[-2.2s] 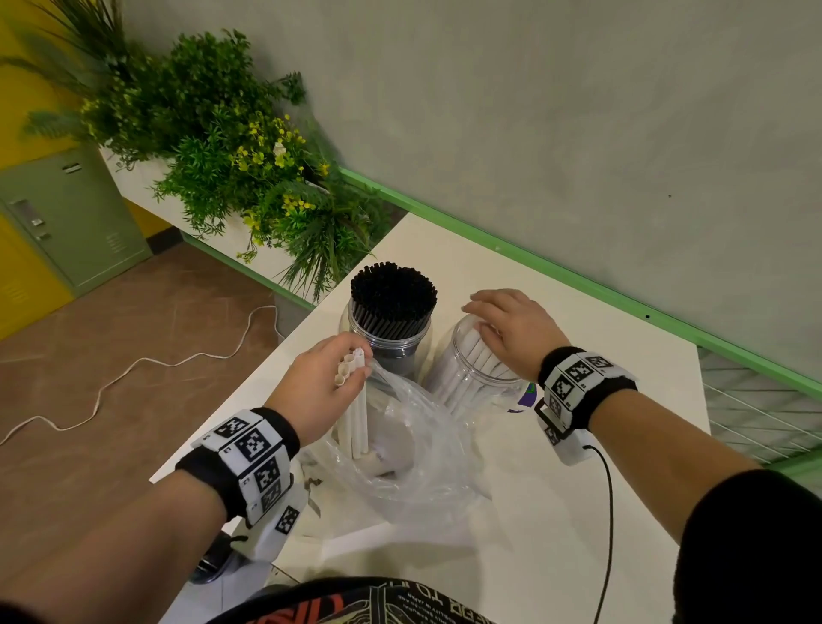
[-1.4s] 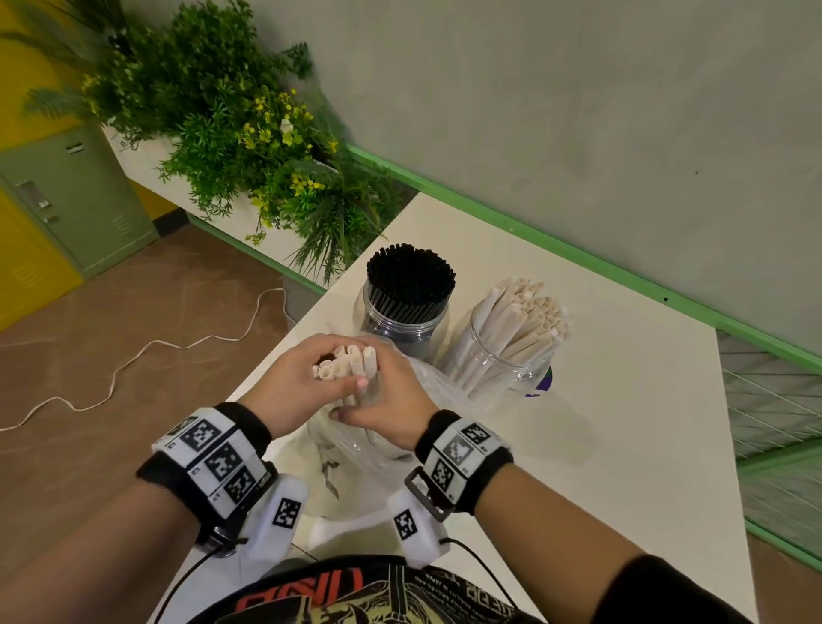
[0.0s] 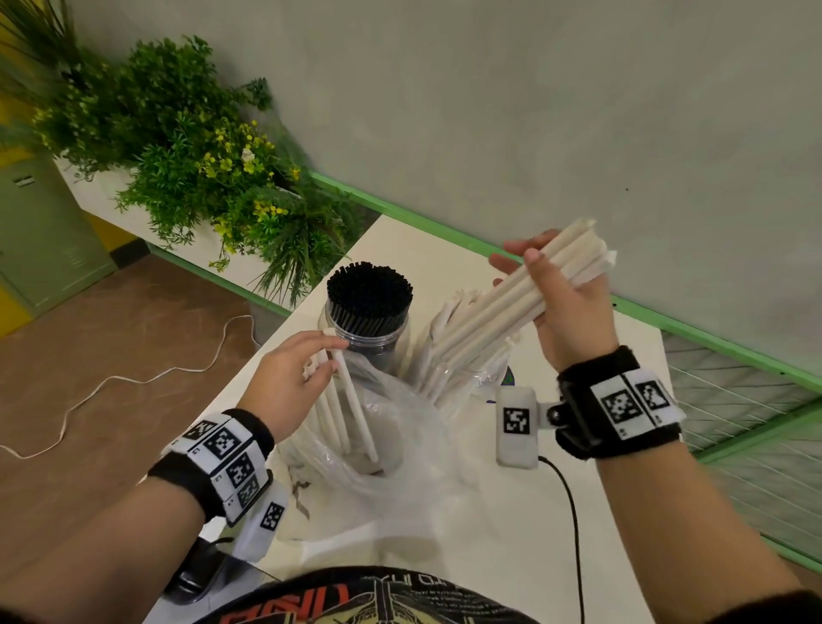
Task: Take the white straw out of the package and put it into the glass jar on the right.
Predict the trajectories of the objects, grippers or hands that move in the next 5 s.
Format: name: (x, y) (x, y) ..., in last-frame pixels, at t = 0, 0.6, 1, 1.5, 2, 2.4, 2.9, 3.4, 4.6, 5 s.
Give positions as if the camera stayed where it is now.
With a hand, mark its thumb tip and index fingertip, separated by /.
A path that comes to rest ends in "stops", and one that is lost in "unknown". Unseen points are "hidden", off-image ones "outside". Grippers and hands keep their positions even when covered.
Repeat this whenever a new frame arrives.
bunch of white wrapped straws: (516, 302) (459, 336) hidden hidden hidden hidden hidden hidden hidden hidden
bunch of white wrapped straws: (340, 407) (336, 419) (340, 407) (356, 377) (522, 348) (624, 363) (601, 322) (587, 294) (516, 321) (483, 331)
left hand: (333, 361)/(350, 346) (324, 365)/(340, 350) (335, 368)/(346, 370) (360, 355)/(363, 355) (426, 317)/(424, 274) (526, 358)/(480, 261) (503, 324)/(466, 244) (490, 322)/(467, 251) (487, 354)/(440, 266) (496, 361)/(458, 294)
right hand: (527, 252)/(531, 248) (493, 295)/(508, 244) (343, 404)/(348, 354) (325, 413)/(328, 369) (500, 310)/(508, 324) (624, 317)/(628, 332) (604, 282)/(607, 294) (595, 250)/(597, 261) (507, 316)/(528, 296) (492, 350)/(496, 311)

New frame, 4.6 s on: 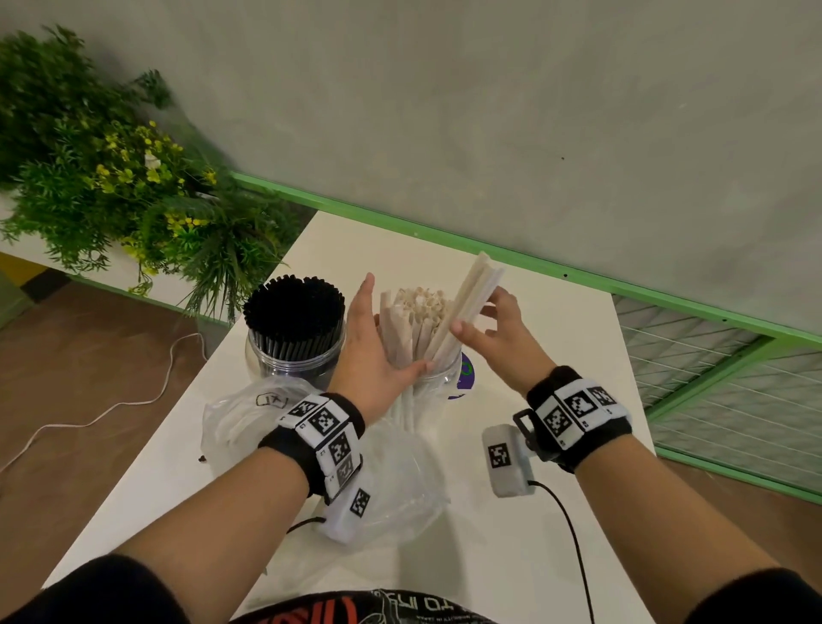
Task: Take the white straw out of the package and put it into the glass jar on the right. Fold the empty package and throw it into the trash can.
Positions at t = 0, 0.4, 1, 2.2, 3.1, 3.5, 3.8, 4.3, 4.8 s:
bunch of white wrapped straws: (457, 322) (428, 333) (422, 327) hidden hidden hidden hidden hidden hidden
clear plastic straw package: (353, 470) (353, 470) (353, 470) (353, 470) (353, 470) (353, 470) (328, 479) (327, 483) (358, 480)
left hand: (431, 362)/(367, 273) (443, 367)/(397, 297) (448, 335)/(404, 281) (401, 351)/(387, 296) (407, 293)/(398, 286) (396, 305)/(384, 289) (304, 370)/(319, 364) (234, 424)/(232, 424) (273, 413)/(246, 423)
right hand: (445, 319)/(468, 292) (439, 352)/(441, 308) (440, 305)/(442, 287) (429, 355)/(413, 324) (410, 344)/(459, 289) (409, 341)/(403, 296) (413, 342)/(402, 303) (421, 484)/(412, 485) (463, 414)/(459, 393)

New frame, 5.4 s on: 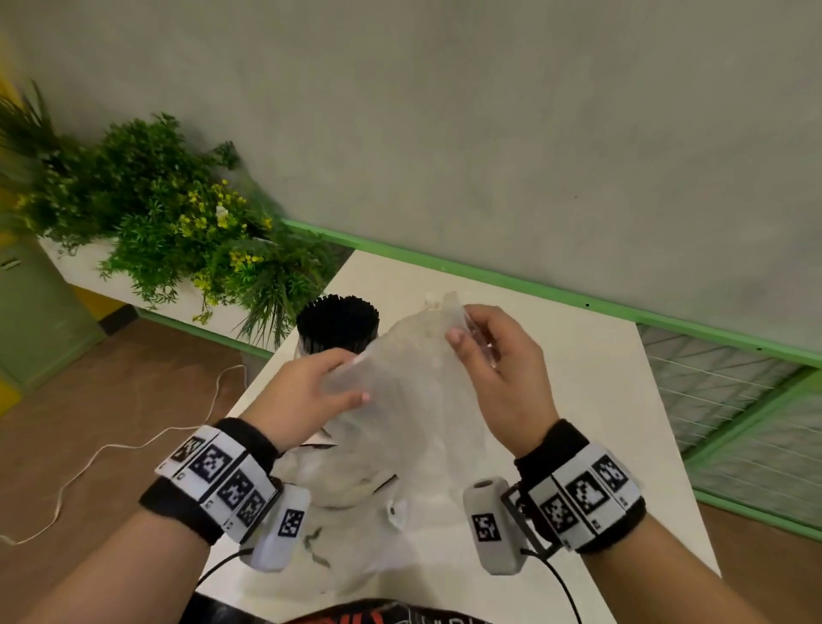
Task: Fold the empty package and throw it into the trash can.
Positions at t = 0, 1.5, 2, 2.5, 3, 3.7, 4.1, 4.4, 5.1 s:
clear plastic straw package: (411, 392) (420, 301) (419, 316) (404, 362) (417, 365) (416, 361) (414, 363) (410, 361) (408, 344)
left hand: (374, 393)/(370, 367) (302, 274)/(321, 279) (343, 344)/(339, 341) (306, 387)/(306, 406) (310, 448)/(303, 444) (296, 466)/(294, 442) (289, 453)/(286, 436) (298, 388)/(292, 367) (330, 367)/(321, 333)
right hand: (448, 332)/(446, 319) (535, 348)/(535, 353) (509, 368)/(499, 388) (514, 390)/(518, 423) (518, 397)/(522, 428) (519, 397)/(516, 425) (517, 397)/(510, 422) (500, 378)/(516, 361) (480, 324)/(493, 327)

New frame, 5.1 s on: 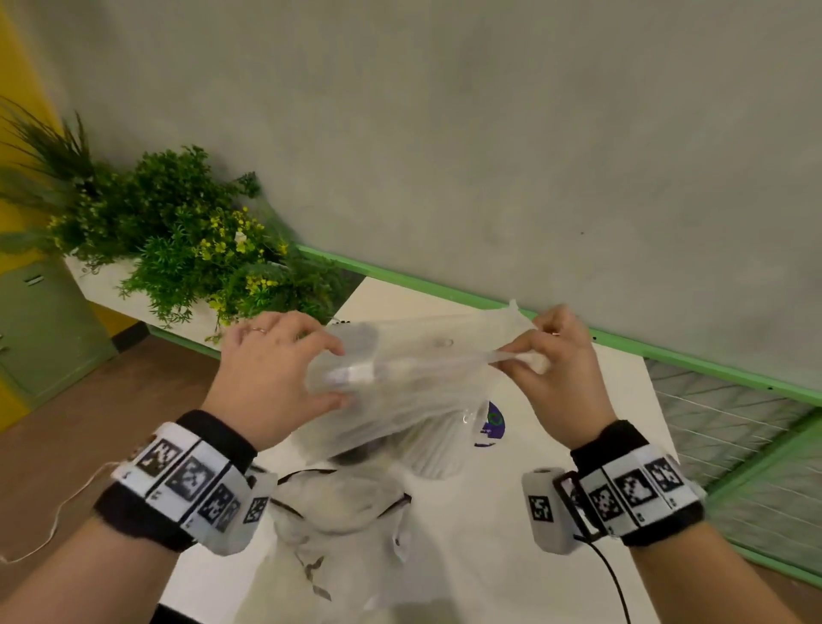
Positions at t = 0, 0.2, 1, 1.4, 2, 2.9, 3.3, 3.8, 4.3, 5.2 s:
clear plastic straw package: (417, 373) (431, 363) (419, 380) (426, 375) (427, 381) (385, 360) (370, 392) (348, 433) (261, 554) outside
left hand: (343, 393)/(336, 360) (339, 349)/(350, 341) (396, 328)/(436, 350) (466, 470)/(456, 366) (433, 415)/(419, 386) (386, 347)/(366, 348) (355, 367)/(361, 369) (359, 402)/(374, 394) unknown
right hand: (490, 357)/(502, 360) (476, 366)/(478, 398) (398, 432)/(435, 358) (412, 413)/(414, 398) (414, 391)/(440, 378) (417, 380)/(419, 358) (381, 395)/(375, 370) (345, 454)/(361, 428) unknown

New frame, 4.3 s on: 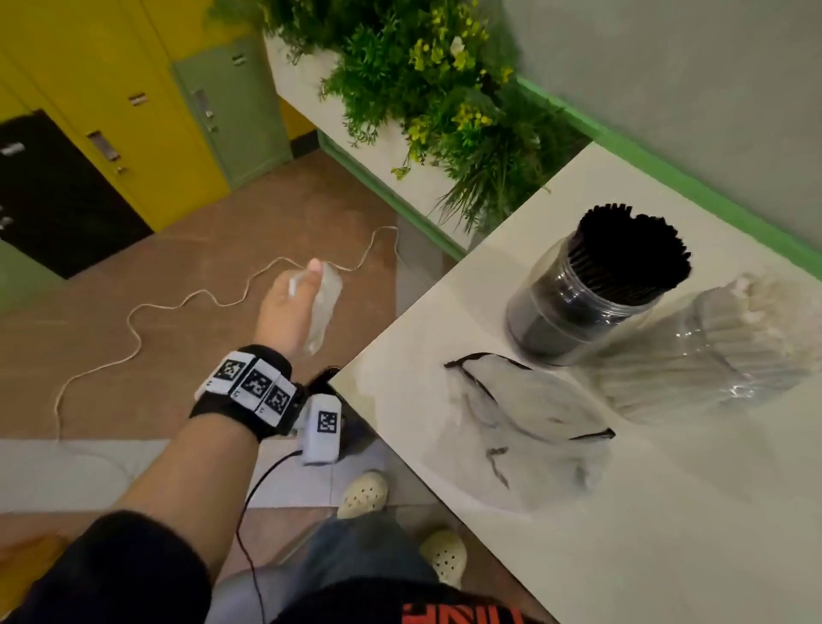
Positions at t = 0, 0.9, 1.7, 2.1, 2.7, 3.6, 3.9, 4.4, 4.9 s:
clear plastic straw package: (434, 410) (335, 420) (335, 420) hidden hidden hidden hidden hidden hidden
frosted Dazy zip bag: (524, 431) (524, 431) (524, 431) (508, 439) (502, 456) (523, 444) (527, 431) (521, 440) (521, 457)

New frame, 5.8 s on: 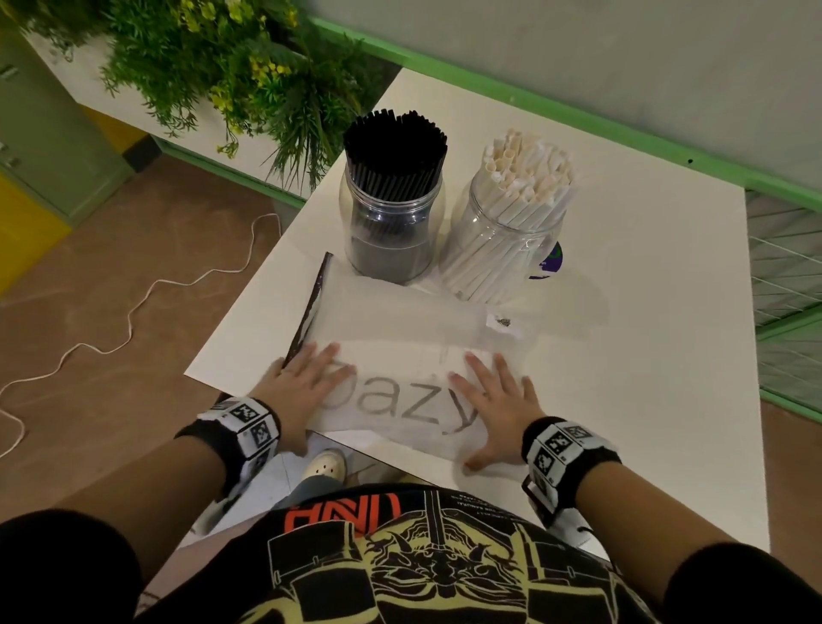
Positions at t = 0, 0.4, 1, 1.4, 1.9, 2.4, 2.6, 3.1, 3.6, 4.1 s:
frosted Dazy zip bag: (411, 364) (400, 360) (404, 370) (403, 357) (410, 299) (425, 335) (423, 309) (414, 295) (429, 311) (418, 283)
left hand: (320, 444)/(351, 356) (300, 344)/(291, 347) (300, 349)/(292, 321) (365, 378)/(358, 356) (427, 308)/(422, 282) (418, 339)/(414, 330) (400, 298)/(409, 298) (403, 290)/(402, 267) (429, 307)/(429, 277) (386, 261)/(404, 246)
right hand: (461, 467)/(454, 373) (501, 364)/(502, 382) (439, 434)/(446, 358) (472, 371)/(455, 339) (437, 309)/(437, 267) (456, 314)/(465, 305) (455, 301)/(450, 282) (430, 333)/(427, 306) (420, 348)/(452, 294) (442, 312)/(430, 313)

